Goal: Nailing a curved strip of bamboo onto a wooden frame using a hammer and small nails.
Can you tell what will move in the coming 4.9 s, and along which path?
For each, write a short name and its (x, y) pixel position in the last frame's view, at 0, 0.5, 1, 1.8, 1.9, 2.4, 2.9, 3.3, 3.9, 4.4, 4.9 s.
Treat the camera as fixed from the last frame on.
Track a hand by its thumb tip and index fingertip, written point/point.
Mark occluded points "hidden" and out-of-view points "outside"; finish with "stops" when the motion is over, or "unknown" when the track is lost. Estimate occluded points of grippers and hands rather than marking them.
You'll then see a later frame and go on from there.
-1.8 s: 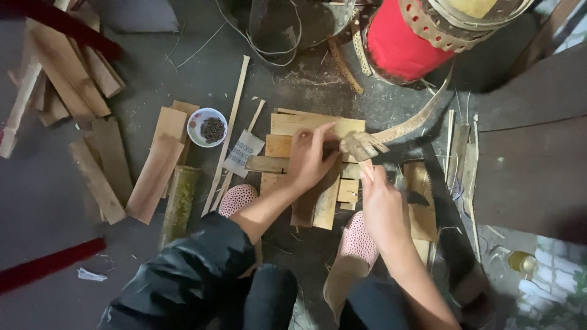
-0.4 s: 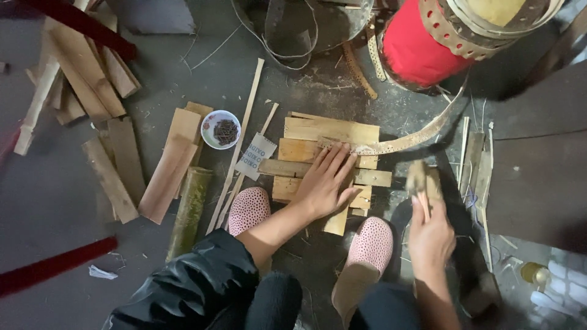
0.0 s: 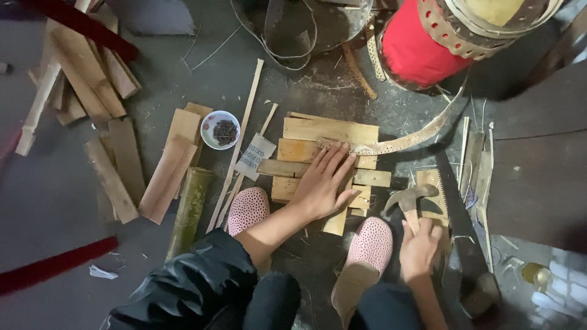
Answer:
claw hammer: (411, 215) (413, 215) (417, 216) (417, 216) (417, 216) (417, 216) (417, 216) (414, 218) (438, 206) (386, 179) (380, 180)
right hand: (408, 224)/(419, 223) (385, 162)/(390, 157) (334, 141)/(335, 137) (331, 234)/(355, 180) (334, 241)/(350, 186) (329, 235)/(345, 187) (341, 234)/(359, 189) (407, 230)/(422, 227) (431, 221)/(425, 225) (383, 191)/(391, 194) (378, 192)/(385, 195)

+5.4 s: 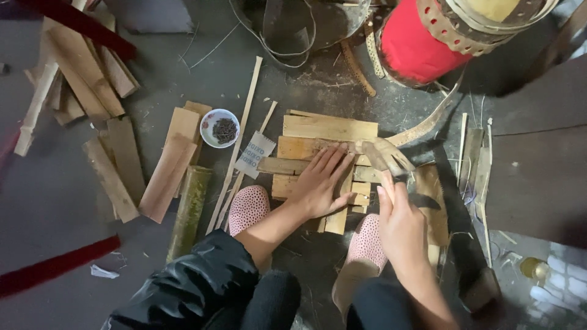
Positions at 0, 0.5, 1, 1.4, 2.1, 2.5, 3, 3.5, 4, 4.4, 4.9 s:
left hand: (352, 197)/(352, 154) (353, 196)/(354, 155) (352, 192)/(351, 154) (351, 191)/(352, 155) (351, 184)/(348, 153) (347, 184)/(352, 152) (349, 184)/(351, 149) (347, 183)/(351, 147) (346, 185)/(350, 154) (342, 187)/(344, 158) (343, 188)/(341, 161)
right hand: (380, 192)/(388, 194) (385, 189)/(394, 191) (379, 192)/(384, 196) (378, 191)/(386, 193) (383, 205)/(391, 205) (384, 204)/(393, 205) (390, 203)/(397, 202) (392, 203)/(400, 205) (381, 199)/(388, 199) (379, 191)/(388, 192) (375, 188)/(383, 189)

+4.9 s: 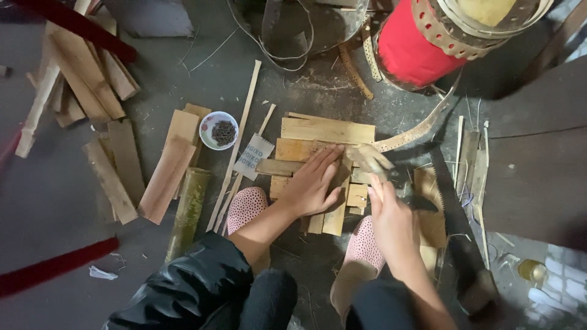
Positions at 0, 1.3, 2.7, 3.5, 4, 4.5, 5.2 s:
claw hammer: (376, 177) (392, 186) (380, 180) (355, 166) (352, 160) (349, 164) (366, 159)
left hand: (341, 189)/(339, 163) (346, 187)/(353, 157) (343, 197)/(343, 162) (319, 179)/(315, 157) (322, 176)/(316, 144) stops
right hand: (373, 189)/(381, 190) (388, 195)/(397, 197) (375, 193)/(383, 196) (356, 178)/(361, 180) (352, 172)/(359, 172) (347, 178)/(357, 171) (359, 174)/(369, 171)

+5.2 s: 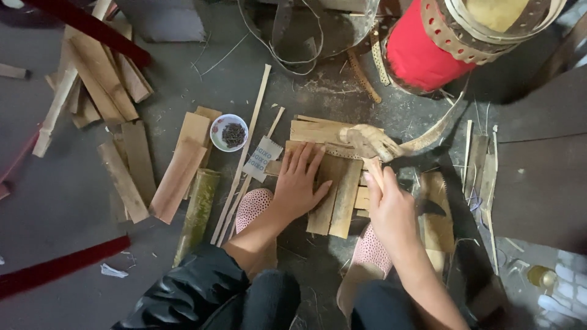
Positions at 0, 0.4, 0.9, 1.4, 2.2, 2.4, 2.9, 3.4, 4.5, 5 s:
claw hammer: (373, 164) (373, 164) (364, 169) (354, 170) (417, 211) (408, 214) (406, 215) (407, 215) (413, 214) (413, 214)
left hand: (330, 182)/(324, 149) (329, 182)/(324, 148) (329, 182)/(323, 150) (329, 182)/(322, 150) (331, 181)/(329, 150) (330, 181)/(327, 148) (230, 141)/(226, 133) (229, 137)/(232, 132) (214, 125)/(215, 117) (217, 132)/(210, 124)
right hand: (367, 179)/(376, 177) (365, 180)/(377, 177) (364, 184)/(374, 175) (357, 187)/(360, 177) (416, 224)/(423, 226) (406, 227)/(422, 223) (401, 226)/(415, 228) (403, 227)/(416, 230) unknown

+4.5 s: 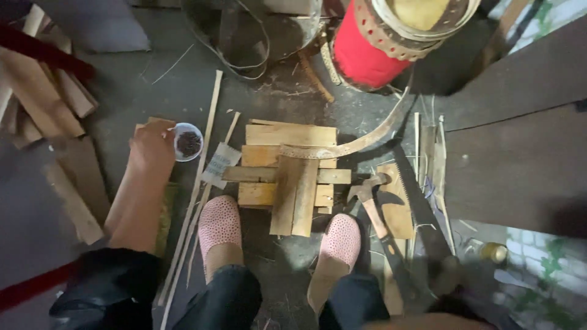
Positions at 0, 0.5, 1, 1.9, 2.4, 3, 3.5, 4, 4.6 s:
small nail: hidden hidden hidden (259, 141) (286, 149) (294, 149) stops
left hand: (174, 134)/(175, 126) (179, 141)/(172, 134) (171, 138)/(171, 134) (261, 145)/(258, 138) (284, 154)/(282, 151) (293, 151)/(292, 150) stops

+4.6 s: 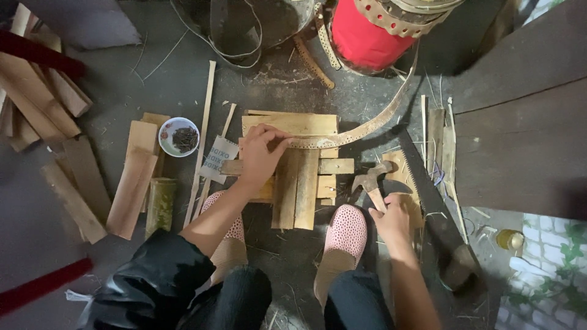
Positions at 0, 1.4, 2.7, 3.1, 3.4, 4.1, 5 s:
claw hammer: (375, 195) (382, 195) (322, 158) (318, 158) (317, 159) (316, 158) (339, 168)
left hand: (289, 139)/(289, 139) (290, 144)/(289, 143) (292, 148)/(289, 145) (290, 149)/(289, 145) (291, 148)/(288, 145) (290, 148)/(287, 146) (284, 154)/(281, 147)
right hand: (372, 208)/(386, 201) (384, 210)/(393, 208) (326, 175)/(331, 174) (324, 175)/(329, 174) (322, 176)/(329, 174) (322, 175)/(327, 172) (337, 183)/(346, 189)

